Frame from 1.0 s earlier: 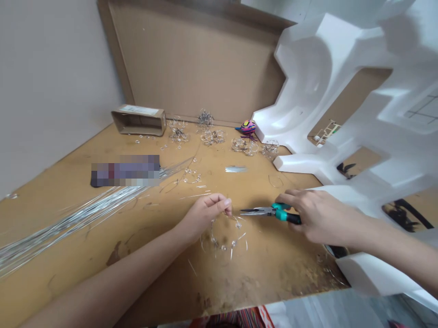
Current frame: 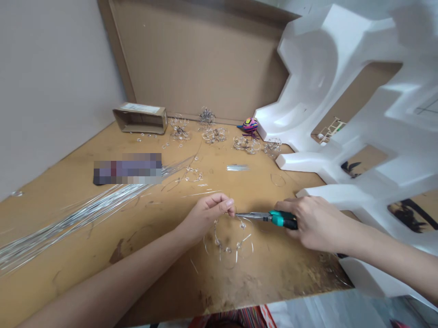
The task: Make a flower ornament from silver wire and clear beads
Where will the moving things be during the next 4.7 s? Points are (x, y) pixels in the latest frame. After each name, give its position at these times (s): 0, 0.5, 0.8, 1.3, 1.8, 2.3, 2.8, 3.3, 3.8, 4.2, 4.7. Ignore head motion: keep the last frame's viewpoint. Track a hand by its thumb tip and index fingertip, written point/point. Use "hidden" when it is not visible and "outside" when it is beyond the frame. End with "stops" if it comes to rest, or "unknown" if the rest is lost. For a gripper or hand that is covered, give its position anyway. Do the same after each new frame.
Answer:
green-handled needle-nose pliers: (272, 217) (275, 214) (280, 211) (276, 215) (286, 206) (301, 203) (261, 211) (260, 212) (264, 210) stops
beaded silver wire flower ornament: (229, 234) (231, 222) (235, 210) (232, 216) (231, 217) (231, 216) (232, 223) (232, 224) (235, 221) stops
left hand: (233, 201)/(233, 213) (230, 197)/(234, 199) (228, 194)/(232, 203) (225, 195)/(230, 204) (223, 194)/(222, 207) (223, 195)/(225, 205) (226, 197)/(225, 210) (227, 198)/(226, 212) (229, 199)/(233, 210) (229, 200)/(232, 213) (229, 200)/(232, 214)
right hand: (292, 225)/(288, 224) (293, 223)/(283, 216) (298, 223)/(289, 221) (294, 227)/(286, 226) (298, 220)/(289, 212) (302, 215)/(294, 210) (271, 218)/(272, 212) (270, 220)/(272, 215) (275, 218)/(277, 212) (275, 217)/(276, 209) (275, 212)/(276, 207)

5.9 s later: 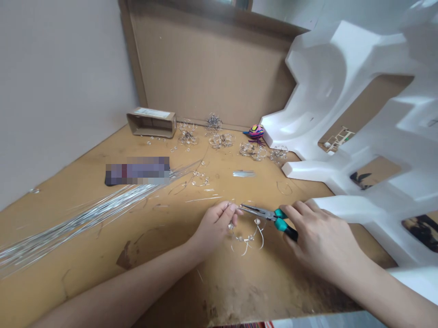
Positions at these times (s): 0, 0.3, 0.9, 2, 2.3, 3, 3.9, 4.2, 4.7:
green-handled needle-nose pliers: (274, 217) (275, 220) (286, 210) stops
beaded silver wire flower ornament: (246, 231) (247, 231) (238, 221) (243, 220) (246, 219) (247, 220) (248, 216) (249, 221) (247, 231)
left hand: (236, 205)/(241, 217) (237, 207)/(241, 221) (231, 201)/(234, 208) (238, 204)/(235, 204) (235, 202)/(236, 206) (233, 202)/(234, 207) (234, 202)/(234, 208) (236, 205)/(235, 213) (241, 209)/(238, 217)
right hand: (287, 227)/(286, 221) (287, 229)/(287, 224) (291, 224)/(287, 215) (251, 201)/(248, 205) (256, 198)/(246, 201) (258, 199)/(254, 195) (259, 196)/(253, 200) (257, 200)/(251, 204) (253, 207)/(243, 212)

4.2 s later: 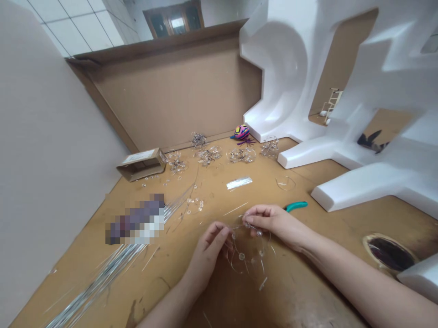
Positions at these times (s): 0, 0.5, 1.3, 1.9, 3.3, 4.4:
beaded silver wire flower ornament: (246, 243) (245, 257) (243, 246) (240, 243) (241, 257) (244, 257)
right hand: (246, 218)/(244, 221) (242, 228)/(237, 235) (240, 233)/(239, 230) (243, 221)/(242, 223) (239, 193)/(240, 189) (231, 227)/(235, 231)

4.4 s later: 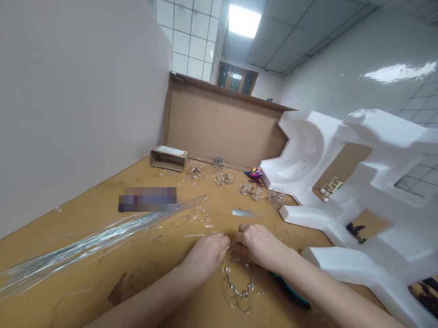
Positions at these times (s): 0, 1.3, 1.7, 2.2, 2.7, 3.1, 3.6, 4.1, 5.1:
green-handled needle-nose pliers: (282, 282) (282, 282) (282, 282) (282, 282) (273, 265) (272, 263) (277, 261) (293, 238) (272, 255)
left hand: (226, 245)/(227, 254) (238, 245)/(232, 248) (237, 244)/(234, 248) (241, 252)/(237, 258) (241, 250)/(238, 257) (240, 250)/(236, 259) (242, 249)/(236, 260) (240, 246)/(236, 257) (240, 253)/(233, 264)
right hand: (238, 244)/(238, 249) (239, 250)/(240, 253) (241, 247)/(243, 254) (245, 257)/(245, 260) (279, 270)/(271, 251) (286, 276)/(274, 255) (289, 257)/(280, 245) (300, 243)/(295, 231) (285, 246)/(274, 237)

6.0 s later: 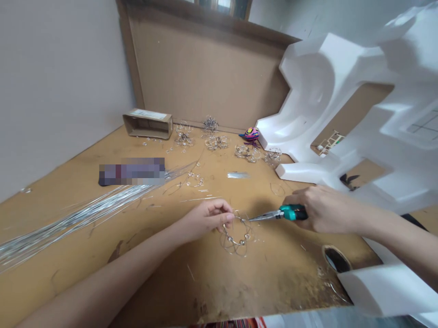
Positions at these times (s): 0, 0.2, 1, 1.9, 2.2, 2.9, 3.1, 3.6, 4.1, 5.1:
green-handled needle-nose pliers: (283, 213) (283, 215) (265, 211) (264, 213) (266, 216) (269, 213) (266, 212) (279, 204) stops
beaded silver wire flower ornament: (236, 232) (237, 233) (235, 235) (236, 234) (236, 235) (235, 233) (236, 233) (237, 231) (237, 232) (243, 239)
left hand: (234, 216)/(230, 220) (237, 221)/(232, 225) (233, 210)/(223, 217) (233, 213)/(225, 220) (231, 212)/(227, 219) (230, 207)/(227, 214) (230, 207)/(227, 215) (232, 217)/(229, 223) (225, 207)/(224, 206) (232, 214)/(227, 221)
right hand: (299, 214)/(296, 217) (299, 218)/(296, 221) (284, 201)/(270, 195) (281, 204)/(270, 198) (282, 218)/(279, 215) (272, 219)/(276, 211) (267, 219)/(269, 208) (253, 206)/(246, 208) (248, 199)/(242, 202) (248, 218)/(242, 223)

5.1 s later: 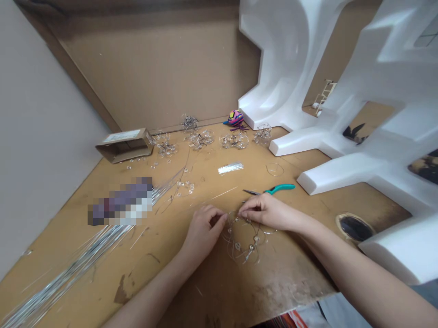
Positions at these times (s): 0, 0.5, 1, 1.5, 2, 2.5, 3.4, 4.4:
beaded silver wire flower ornament: (243, 239) (241, 240) (241, 247) (223, 237) (228, 230) (237, 227) (235, 229) (232, 239)
left hand: (227, 215)/(225, 223) (227, 217)/(229, 211) (231, 221)/(233, 216) (216, 211)/(216, 209) (219, 214)/(220, 212) (224, 219)/(229, 221) (224, 223)/(227, 231) (225, 213)/(223, 221)
right hand: (244, 214)/(240, 220) (243, 212)/(238, 218) (235, 217)/(233, 220) (236, 230)/(235, 229) (235, 216)/(237, 228) (240, 217)/(241, 218) (242, 221)/(237, 222) (236, 219)/(233, 222)

